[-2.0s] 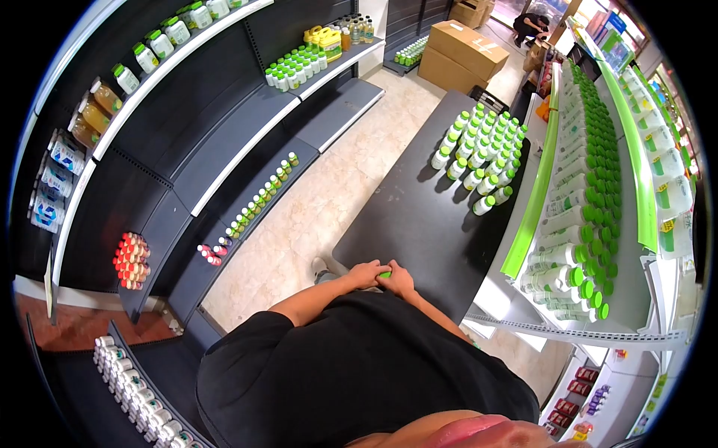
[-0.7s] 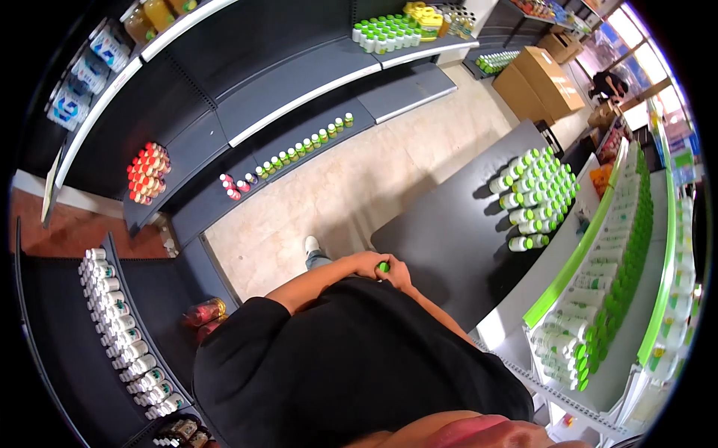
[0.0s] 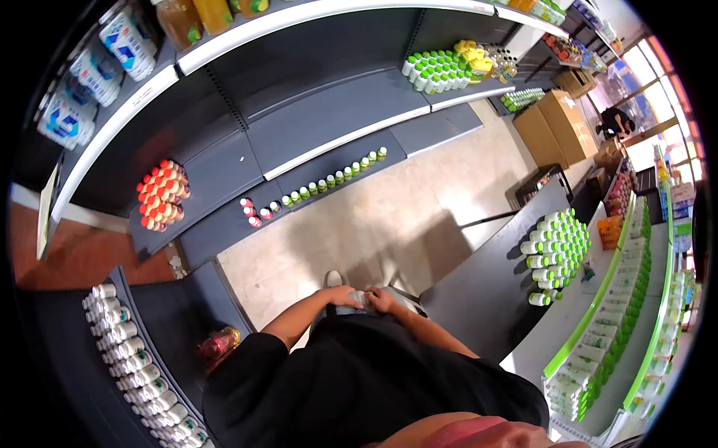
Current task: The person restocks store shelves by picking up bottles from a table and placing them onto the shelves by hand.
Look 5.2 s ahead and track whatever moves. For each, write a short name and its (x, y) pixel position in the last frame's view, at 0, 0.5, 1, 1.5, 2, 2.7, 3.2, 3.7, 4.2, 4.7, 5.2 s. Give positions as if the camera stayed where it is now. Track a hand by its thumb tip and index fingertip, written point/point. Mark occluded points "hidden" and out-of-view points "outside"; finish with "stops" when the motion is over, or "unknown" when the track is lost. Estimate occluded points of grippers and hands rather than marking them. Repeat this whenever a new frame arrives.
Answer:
white bottle with green cap: (361, 298) (376, 255) (408, 211) (442, 160) (448, 129) (439, 80) (433, 81) stops
left hand: (361, 309)/(356, 300) (377, 263)/(372, 254) (409, 216)/(400, 209) (442, 162)/(439, 156) (443, 124)/(445, 121) (450, 86)/(442, 79) (444, 91)/(436, 90) (415, 175)/(411, 178) (416, 222)/(413, 223) (439, 233)/(437, 234) (432, 243)/(429, 250)
right hand: (366, 294)/(365, 290) (383, 251)/(383, 251) (414, 206)/(413, 208) (446, 156)/(448, 159) (451, 123)/(456, 127) (445, 80)/(444, 76) (437, 79)/(436, 74) (438, 87)/(436, 80) (389, 140)/(389, 141) (361, 180)/(360, 179) (324, 260)/(324, 259)

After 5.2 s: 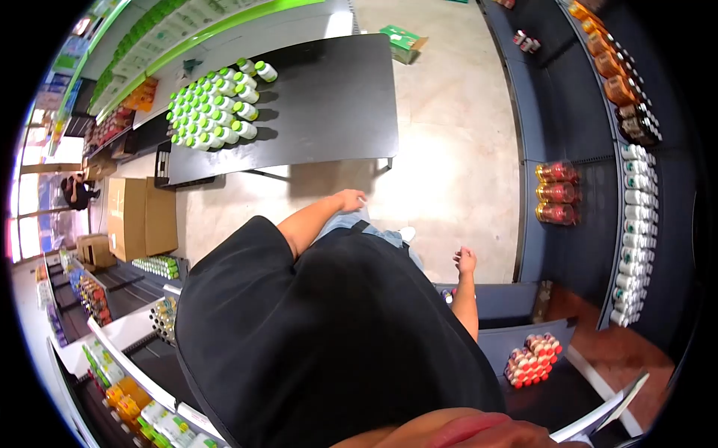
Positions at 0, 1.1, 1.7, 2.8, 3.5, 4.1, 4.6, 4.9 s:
white bottle with green cap: (245, 130) (245, 130) (246, 129) (335, 142) (324, 177) (289, 243) (271, 275) (264, 301)
left hand: (361, 205)/(365, 199) (260, 131)/(249, 145) (246, 123)/(234, 126) (334, 143)/(328, 139) (328, 190)/(319, 182) (298, 253)/(289, 247) (279, 279)/(268, 277) (267, 298)/(260, 304)
right hand: (461, 247)/(459, 248) (412, 216)/(414, 219) (343, 144)/(345, 143) (321, 137)/(321, 126) (318, 176)/(318, 170) (284, 249)/(280, 242) (261, 279)/(264, 281) (256, 303)/(258, 307)

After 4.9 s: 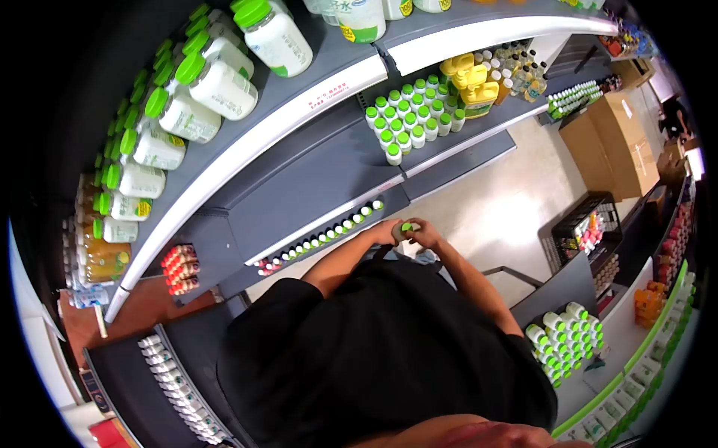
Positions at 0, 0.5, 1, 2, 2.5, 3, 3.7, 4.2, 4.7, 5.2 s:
white bottle with green cap: (403, 231) (367, 169) (368, 155) (370, 130) hidden hidden hidden hidden hidden hidden
left hand: (397, 245)/(403, 227) (369, 182)/(364, 162) (366, 147)/(361, 131) (390, 212)/(394, 210) (483, 262)/(486, 262) (498, 234)/(500, 235) stops
right hand: (405, 233)/(405, 222) (365, 170)/(374, 159) (361, 130)/(363, 125) (476, 288)/(473, 288) (586, 401)/(588, 400) unknown

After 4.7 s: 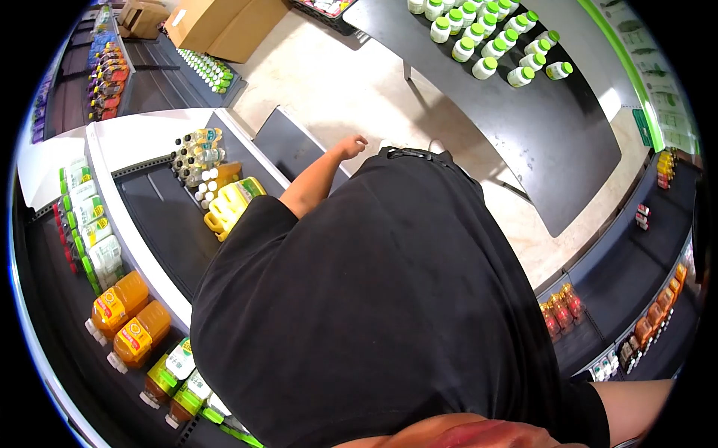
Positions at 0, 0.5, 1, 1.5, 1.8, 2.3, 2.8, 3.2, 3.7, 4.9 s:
left hand: (363, 149)/(366, 143) (363, 147)/(367, 142) (366, 149)/(370, 144) (370, 150)/(374, 147) (370, 147)/(375, 143) (371, 146)/(375, 143) (371, 145)/(374, 141) (383, 147)/(385, 146) (395, 140)/(397, 139) (509, 224)/(504, 220)

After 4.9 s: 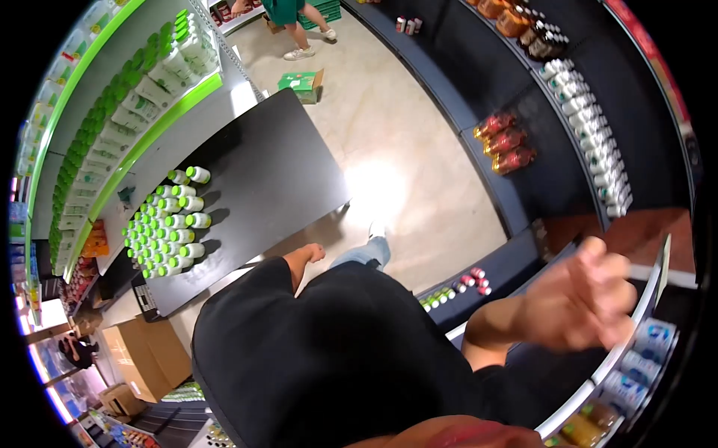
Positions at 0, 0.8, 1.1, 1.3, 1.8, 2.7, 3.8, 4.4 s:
white bottle with green cap: (199, 175) (199, 175) (199, 175) (199, 175) (199, 175) (199, 175) (203, 170) (298, 145)
left hand: (325, 254)/(324, 255) (380, 189)/(378, 190) (380, 158)/(377, 159) (384, 129)/(381, 128) (353, 203)/(353, 205) (362, 175)/(362, 178) (390, 133)/(388, 138) (308, 144)/(300, 156)
right hand: (577, 312)/(583, 319) (477, 224)/(476, 228) (486, 144)/(485, 148) (481, 108)/(481, 110) (374, 113)/(375, 115) (210, 154)/(200, 157) (212, 173)/(198, 174) (306, 126)/(301, 137)

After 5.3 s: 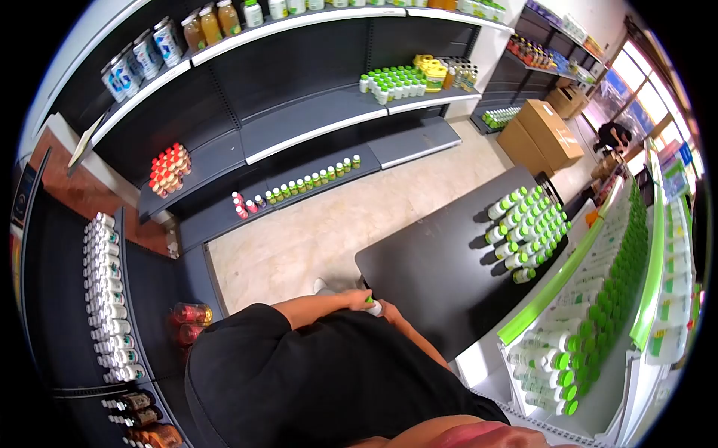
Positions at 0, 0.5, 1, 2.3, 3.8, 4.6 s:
white bottle with green cap: (372, 306) (340, 284) (294, 265) (299, 186) (369, 81) (377, 79)
left hand: (375, 306)/(368, 298) (332, 284)/(328, 281) (287, 262)/(284, 264) (293, 177)/(290, 180) (370, 80)/(367, 77) (380, 77)/(374, 73)
right hand: (369, 316)/(375, 303) (342, 288)/(342, 281) (296, 269)/(292, 257) (303, 185)/(305, 183) (372, 78)/(369, 80) (392, 182)/(388, 186)

